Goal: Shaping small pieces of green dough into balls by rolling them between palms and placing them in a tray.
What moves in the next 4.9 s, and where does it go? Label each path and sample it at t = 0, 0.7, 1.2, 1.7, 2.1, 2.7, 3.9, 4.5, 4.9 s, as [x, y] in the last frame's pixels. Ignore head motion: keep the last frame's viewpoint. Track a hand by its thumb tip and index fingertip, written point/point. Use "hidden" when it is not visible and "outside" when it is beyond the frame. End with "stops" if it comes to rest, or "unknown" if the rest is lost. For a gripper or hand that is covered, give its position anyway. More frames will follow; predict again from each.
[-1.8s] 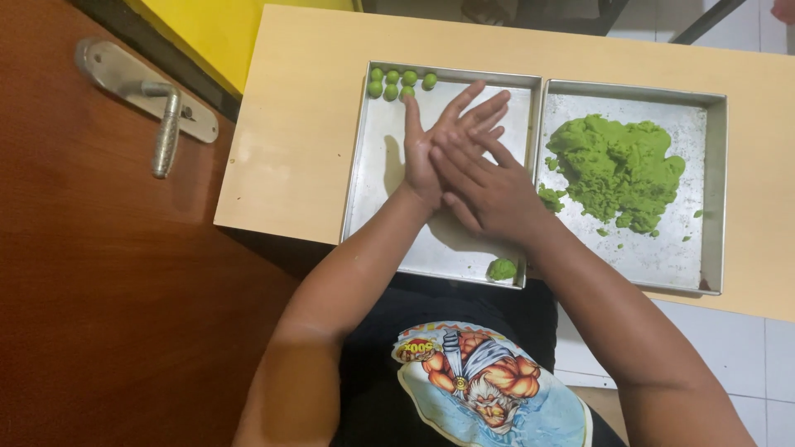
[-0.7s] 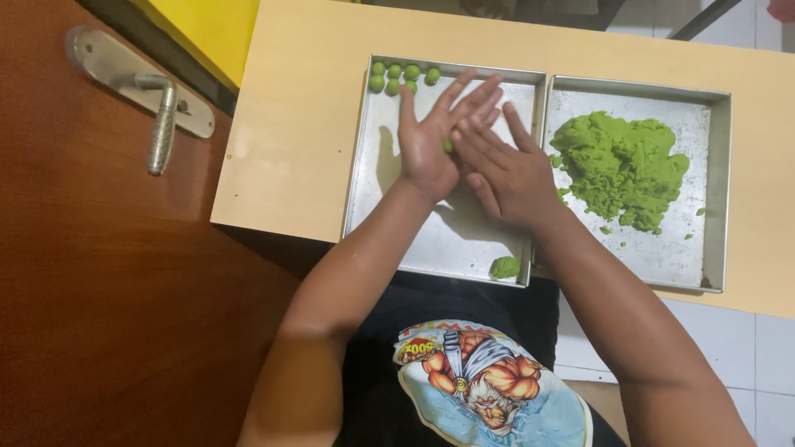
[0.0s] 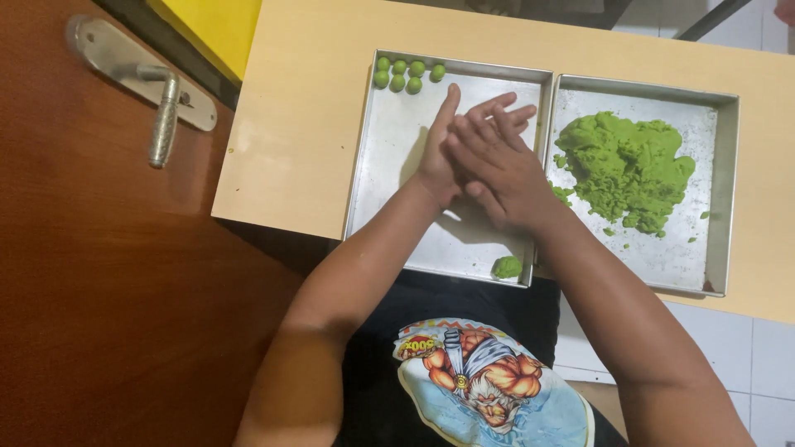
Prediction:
left hand: [454, 86]/[519, 96] [391, 85]/[468, 62] [371, 84]/[444, 53] [396, 80]/[473, 62] [390, 81]/[470, 56] [413, 83]/[494, 59] [405, 81]/[482, 58] [383, 83]/[461, 48] [395, 79]/[472, 49]
right hand: [469, 184]/[447, 139] [477, 166]/[456, 121] [489, 175]/[459, 143] [478, 172]/[455, 139] [473, 172]/[456, 133] [463, 177]/[458, 128] [454, 187]/[444, 141] [464, 175]/[448, 134] [461, 173]/[452, 127]

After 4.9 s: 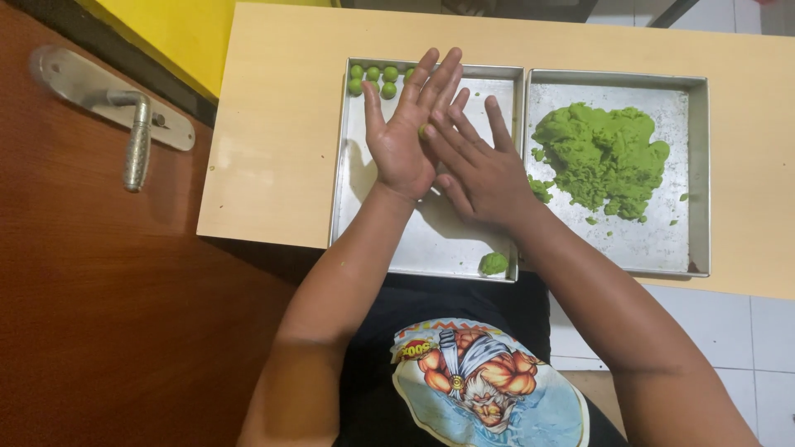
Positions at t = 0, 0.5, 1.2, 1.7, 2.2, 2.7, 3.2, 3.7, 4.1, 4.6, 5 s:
small green dough ball: [424, 130] [426, 133] [441, 123] [440, 128] [442, 122] [444, 116] [409, 90] stops
small green dough lump: [494, 263] [494, 263] [494, 263] [494, 263] [494, 263] [494, 263] [494, 263] [494, 263] [494, 263] [488, 266] [482, 214]
left hand: [365, 85]/[438, 50] [354, 85]/[426, 49] [369, 81]/[448, 51] [376, 82]/[456, 54] [476, 113]/[484, 106] [448, 123]/[446, 108] [410, 97]/[401, 81] [418, 88]/[412, 68] [492, 126]/[493, 114] [493, 135]/[495, 128] [494, 131]/[496, 124]
right hand: [438, 174]/[425, 129] [448, 169]/[425, 134] [452, 158]/[445, 112] [459, 161]/[441, 132] [484, 133]/[478, 126] [462, 139]/[478, 132] [469, 140]/[471, 139] [480, 140]/[471, 139] [520, 116]/[520, 94] [492, 272]/[474, 258] [487, 264]/[486, 255]

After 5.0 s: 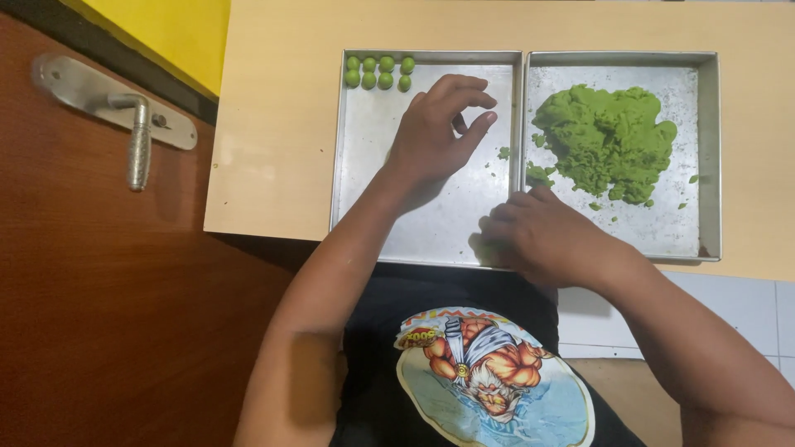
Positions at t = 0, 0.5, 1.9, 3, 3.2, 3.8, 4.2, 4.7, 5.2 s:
small green dough lump: [483, 204] [474, 136] [469, 135] hidden hidden hidden [448, 141] [450, 128] hidden
left hand: [492, 119]/[494, 112] [483, 147]/[474, 128] [476, 149]/[475, 130] [440, 119]/[477, 97] [409, 102]/[468, 95] [376, 104]/[441, 75] [417, 106]/[471, 97] [416, 93]/[463, 82] [454, 121]/[467, 99]
right hand: [489, 255]/[488, 245] [484, 152]/[485, 136] [485, 145]/[472, 130] [455, 160]/[456, 103] [441, 208]/[424, 147] [452, 182]/[433, 140] [453, 163]/[442, 115] [461, 155]/[452, 113] [470, 148]/[458, 128]

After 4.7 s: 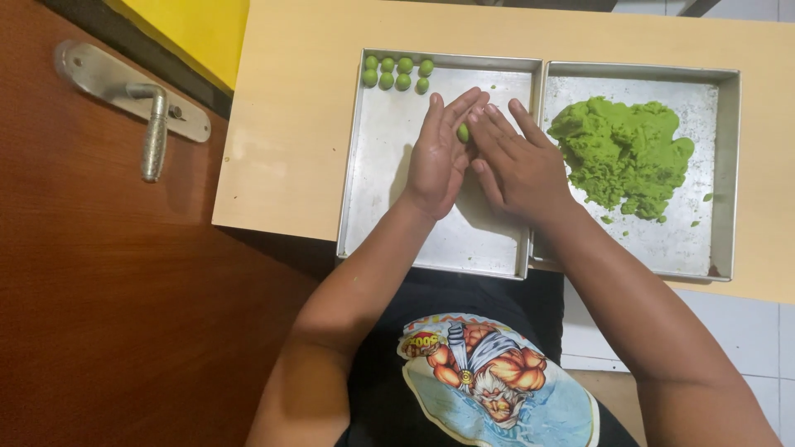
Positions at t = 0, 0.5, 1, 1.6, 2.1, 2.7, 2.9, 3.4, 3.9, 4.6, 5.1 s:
small green dough lump: [463, 133] hidden hidden hidden hidden hidden hidden [476, 232] [484, 230] hidden hidden
left hand: [431, 97]/[478, 88] [468, 126]/[481, 105] [453, 125]/[474, 102] [449, 186]/[469, 157] [449, 184]/[473, 161] [430, 183]/[472, 174] [462, 194]/[479, 177] [480, 196]/[488, 189] [492, 197]/[499, 189] [509, 196]/[513, 193] [508, 200]/[513, 195]
right hand: [473, 160]/[467, 118] [483, 154]/[472, 133] [464, 154]/[455, 139] [460, 226]/[454, 196] [459, 228]/[449, 203] [456, 262]/[451, 221] [475, 252]/[467, 213] [485, 319]/[479, 307] [508, 311]/[507, 269] [537, 307]/[530, 293] [621, 295]/[601, 272]

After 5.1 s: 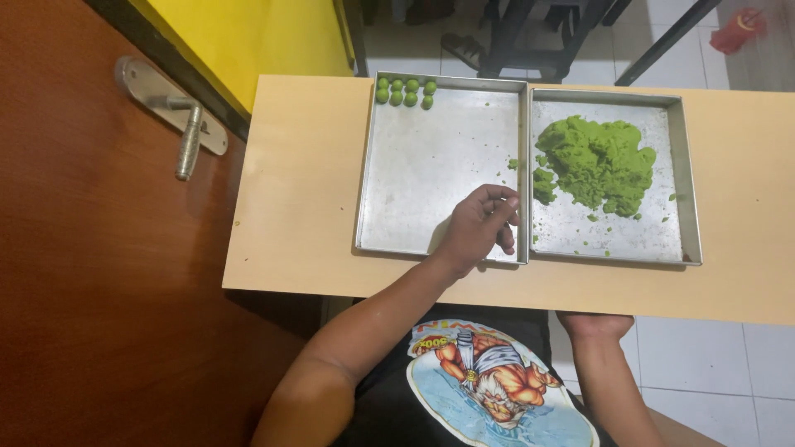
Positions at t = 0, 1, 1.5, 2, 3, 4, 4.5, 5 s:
small green dough lump: hidden hidden hidden [510, 174] hidden hidden [475, 156] [442, 158]
left hand: [513, 201]/[516, 199] [525, 201]/[528, 200] [523, 186]/[525, 182] [529, 149]/[537, 120] [472, 143]/[489, 87] [485, 142]/[543, 115] [481, 125]/[491, 102] [372, 126]/[414, 84]
right hand: [613, 292]/[593, 274] [637, 302]/[634, 286] [686, 337]/[681, 337] [659, 169]/[668, 137] [467, 168]/[446, 107] [461, 183]/[443, 131] [474, 159]/[470, 102] [460, 186]/[441, 150]

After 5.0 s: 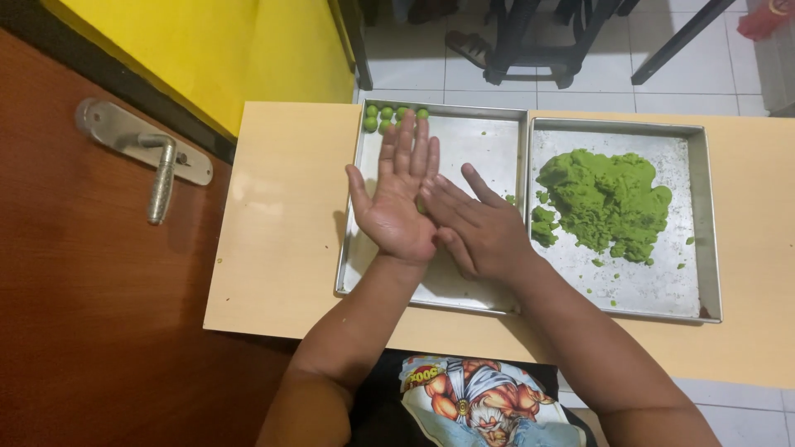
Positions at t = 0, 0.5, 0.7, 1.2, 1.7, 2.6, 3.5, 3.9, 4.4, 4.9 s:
small green dough lump: [421, 204] [421, 214] [422, 218] [422, 229] [427, 214] hidden [428, 211] [428, 206] [432, 202] hidden
left hand: [345, 168]/[390, 123] [364, 159]/[416, 123] [368, 168]/[428, 132] [359, 164]/[418, 124] [373, 168]/[441, 132] [372, 159]/[437, 126] [370, 162]/[431, 135] [366, 165]/[425, 135] [362, 166]/[419, 136] [375, 164]/[435, 141]
right hand: [441, 236]/[419, 196] [455, 266]/[418, 239] [454, 239]/[426, 212] [449, 275]/[418, 250] [441, 227]/[422, 198] [436, 250]/[411, 219] [440, 226]/[425, 199] [446, 219]/[426, 195] [447, 211]/[432, 193] [438, 222]/[414, 190]

